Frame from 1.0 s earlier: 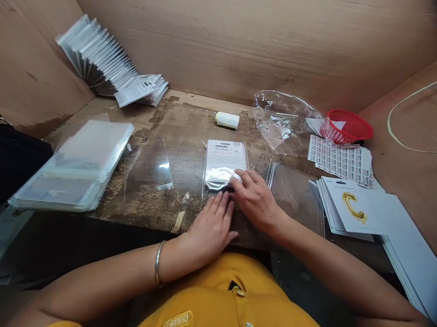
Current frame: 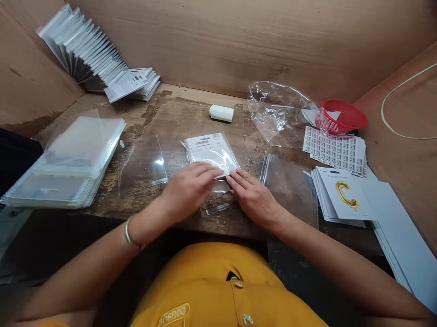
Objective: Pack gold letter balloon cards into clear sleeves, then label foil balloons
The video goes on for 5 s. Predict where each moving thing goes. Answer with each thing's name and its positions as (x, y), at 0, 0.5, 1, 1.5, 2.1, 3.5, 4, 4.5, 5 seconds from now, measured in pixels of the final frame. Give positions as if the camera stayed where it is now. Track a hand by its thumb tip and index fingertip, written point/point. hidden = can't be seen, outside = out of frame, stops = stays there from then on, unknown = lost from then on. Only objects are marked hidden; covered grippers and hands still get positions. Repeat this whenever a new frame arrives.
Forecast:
clear sleeve packed with balloon cards: (212, 159) (211, 159) (210, 159) (207, 161) (207, 161) (212, 168) stops
left hand: (217, 184)/(224, 178) (203, 189)/(212, 186) (198, 194)/(207, 191) (191, 204)/(203, 200) (184, 211)/(200, 202) (192, 200)/(195, 201) (194, 204)/(198, 206) stops
right hand: (234, 187)/(226, 176) (230, 192)/(222, 189) (223, 193)/(216, 190) (207, 205)/(206, 207) (204, 216)/(198, 217) (302, 278)/(309, 292) unknown

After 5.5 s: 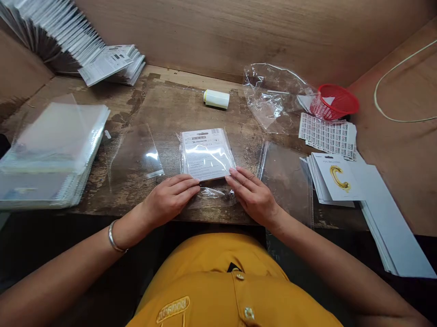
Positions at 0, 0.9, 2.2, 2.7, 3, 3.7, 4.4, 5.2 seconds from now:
roll of yellow labels on white backing: (216, 99) (216, 99) (216, 99) (216, 99) (216, 99) (214, 102) (218, 107) (217, 111)
left hand: (192, 193)/(201, 190) (190, 187)/(195, 188) (177, 166)/(178, 164) (188, 189)/(186, 166) (189, 191)/(187, 167) (208, 87)/(207, 94) (204, 104)/(208, 91) (214, 106)/(209, 102)
right hand: (235, 190)/(224, 180) (229, 191)/(224, 183) (223, 160)/(223, 160) (225, 176)/(222, 158) (229, 189)/(226, 168) (216, 94)/(220, 95) (220, 96)/(222, 85) (217, 113)/(219, 100)

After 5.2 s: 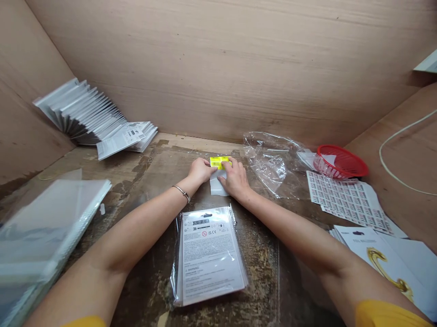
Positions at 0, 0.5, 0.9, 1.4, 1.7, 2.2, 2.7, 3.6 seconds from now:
roll of yellow labels on white backing: (219, 176) (223, 178) (224, 181) (224, 183) (226, 183) (226, 176) (219, 175) (219, 175)
yellow barcode label: (216, 163) (217, 163) (217, 163) (218, 167) (219, 168) (238, 189) (217, 244) (210, 259)
left hand: (217, 170)/(211, 167) (223, 170)/(219, 167) (223, 173)/(221, 169) (219, 162)/(218, 165) (220, 162)/(220, 165) (215, 165)/(214, 170) (198, 309)/(213, 283) (201, 307)/(211, 284)
right hand: (220, 177)/(221, 164) (226, 167)/(229, 168) (221, 167)/(218, 163) (220, 167)/(220, 169) (221, 167)/(219, 163) (250, 192)/(248, 194) (214, 240)/(225, 242) (216, 249)/(217, 255)

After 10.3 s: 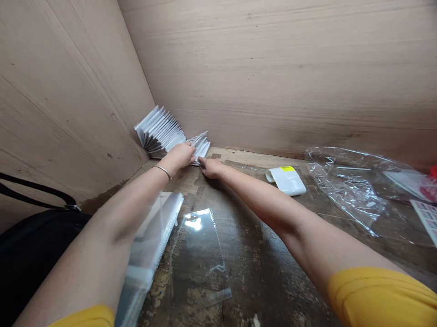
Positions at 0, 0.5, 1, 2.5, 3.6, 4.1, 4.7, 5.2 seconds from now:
stack of gold letter balloon cards: (197, 143) (199, 123) (286, 205) (304, 304) (313, 302) stops
left hand: (194, 157)/(194, 153) (191, 140)/(198, 136) (258, 239)/(219, 171) (274, 265)/(279, 253) (189, 152)/(198, 142) (189, 155)/(197, 149) (189, 155)/(199, 148) (189, 157)/(196, 153)
right hand: (204, 172)/(198, 158) (203, 165)/(199, 155) (326, 220)/(295, 194) (313, 301)/(305, 298) (207, 171)/(200, 164) (208, 168)/(204, 153) (208, 170)/(200, 156) (207, 170)/(199, 163)

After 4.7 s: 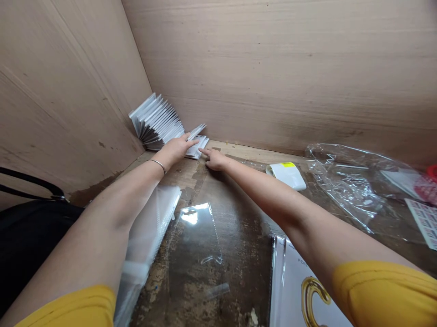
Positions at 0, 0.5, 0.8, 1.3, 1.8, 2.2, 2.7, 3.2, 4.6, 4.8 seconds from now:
stack of gold letter balloon cards: (196, 138) (197, 138) (198, 137) (196, 133) (209, 156) (223, 181) (212, 184) (213, 180) (223, 190) (229, 191)
single gold letter balloon card: hidden hidden hidden (201, 145) (261, 106) (243, 159) (241, 167) (237, 168) (226, 176) (225, 175)
right hand: (207, 164)/(199, 149) (205, 164)/(197, 156) (205, 164)/(198, 156) (196, 156)/(194, 158) (251, 115)/(243, 115) (231, 178)/(231, 179) (218, 177)/(217, 180) (230, 171)/(248, 156) (232, 177)/(246, 166) (237, 178)/(258, 167)

